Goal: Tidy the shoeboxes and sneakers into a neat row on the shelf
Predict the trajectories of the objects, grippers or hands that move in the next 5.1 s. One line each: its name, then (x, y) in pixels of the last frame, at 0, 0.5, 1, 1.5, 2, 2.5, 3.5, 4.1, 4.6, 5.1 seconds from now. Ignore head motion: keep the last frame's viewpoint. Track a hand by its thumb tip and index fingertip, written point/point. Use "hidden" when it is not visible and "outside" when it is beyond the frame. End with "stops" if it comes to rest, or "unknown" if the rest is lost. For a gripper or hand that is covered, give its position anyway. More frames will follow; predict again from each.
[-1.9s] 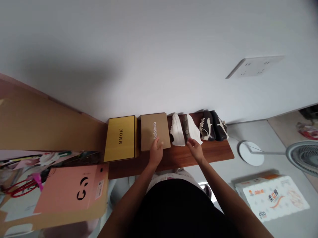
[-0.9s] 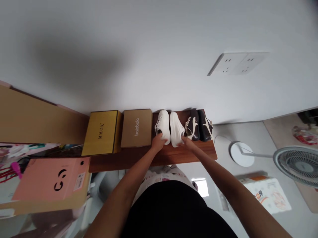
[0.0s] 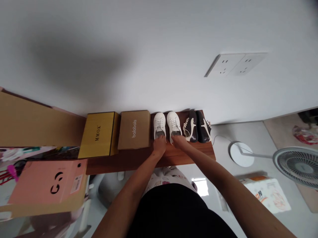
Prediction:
left hand: (165, 142)/(164, 140) (165, 141)/(165, 139) (186, 143)/(186, 136) (191, 141)/(190, 140) (193, 140)/(193, 138) (194, 137)/(193, 137) (172, 146)/(173, 149) (96, 152)/(98, 153) (101, 165)/(104, 163) (105, 164)/(113, 158)
right hand: (173, 143)/(173, 141) (172, 141)/(171, 140) (201, 138)/(203, 134) (204, 141)/(205, 139) (204, 140)/(205, 137) (203, 139)/(203, 138) (185, 141)/(185, 139) (138, 143)/(140, 146) (129, 156)/(137, 152) (136, 155)/(134, 154)

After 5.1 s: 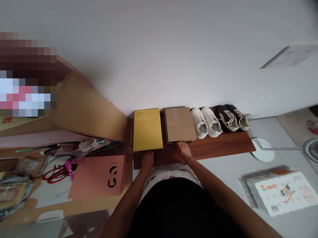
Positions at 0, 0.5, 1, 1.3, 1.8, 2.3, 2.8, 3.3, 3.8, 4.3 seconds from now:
white sneaker: (212, 122) (212, 122) (210, 120) (217, 119) (218, 125) stops
left hand: (151, 156)/(156, 151) (159, 160)/(160, 153) (208, 134)/(205, 129) (207, 131)/(206, 132) (205, 132)/(204, 132) (208, 135)/(203, 129) (236, 125)/(235, 126) (235, 127)/(228, 126) (213, 139)/(213, 137) (176, 152)/(176, 151)
right hand: (179, 147)/(176, 146) (190, 149)/(188, 146) (210, 133)/(211, 130) (220, 131)/(219, 132) (225, 134)/(224, 136) (242, 137)/(242, 135) (247, 124)/(248, 124) (247, 124)/(245, 123) unknown

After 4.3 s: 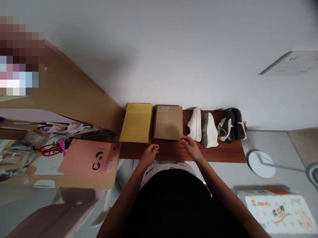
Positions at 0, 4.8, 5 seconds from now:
left hand: (158, 149)/(158, 148) (125, 131)/(125, 128) (125, 131)/(124, 127)
right hand: (182, 141)/(182, 140) (139, 134)/(143, 130) (141, 133)/(143, 131)

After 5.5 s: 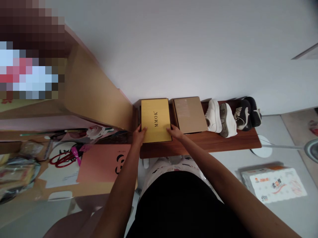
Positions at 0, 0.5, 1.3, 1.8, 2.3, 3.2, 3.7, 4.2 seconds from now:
left hand: (147, 128)/(144, 124) (146, 127)/(140, 123) (179, 119)/(177, 120) (180, 123)/(174, 121) (188, 126)/(179, 120) (179, 124)/(175, 124) (180, 125)/(177, 125) (177, 125)/(173, 123)

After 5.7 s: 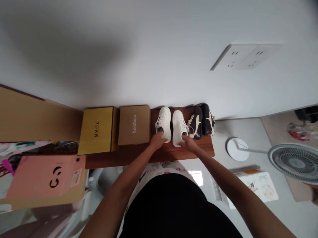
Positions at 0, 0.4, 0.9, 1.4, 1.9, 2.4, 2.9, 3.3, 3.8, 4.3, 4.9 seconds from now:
yellow MMOK shoebox: (97, 130) (97, 130) (97, 130) (97, 130) (97, 130) (97, 130) (97, 130) (97, 130) (99, 130) (89, 133) (100, 129)
black sneaker with cream laces: (196, 123) (196, 123) (196, 123) (196, 123) (195, 122) (191, 119) stops
left hand: (166, 140)/(164, 137) (166, 138)/(166, 135) (166, 137)/(166, 136) (169, 137)/(167, 132) (196, 139)/(194, 138) (196, 135)/(196, 132) (196, 133)/(196, 131) (160, 151)/(161, 152) (93, 149)/(96, 150) (94, 163)/(95, 160) (107, 160)/(109, 155)

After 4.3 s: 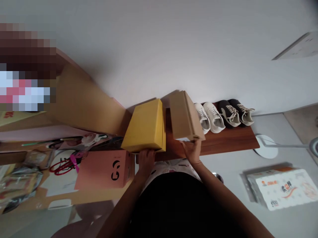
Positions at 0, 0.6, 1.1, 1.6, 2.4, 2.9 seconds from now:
left hand: (152, 153)/(152, 151) (160, 152)/(161, 147) (208, 140)/(206, 132) (208, 125)/(206, 127) (239, 124)/(238, 124) unknown
right hand: (182, 142)/(190, 139) (181, 140)/(177, 139) (213, 132)/(215, 126) (232, 128)/(232, 133) (244, 120)/(244, 120) unknown

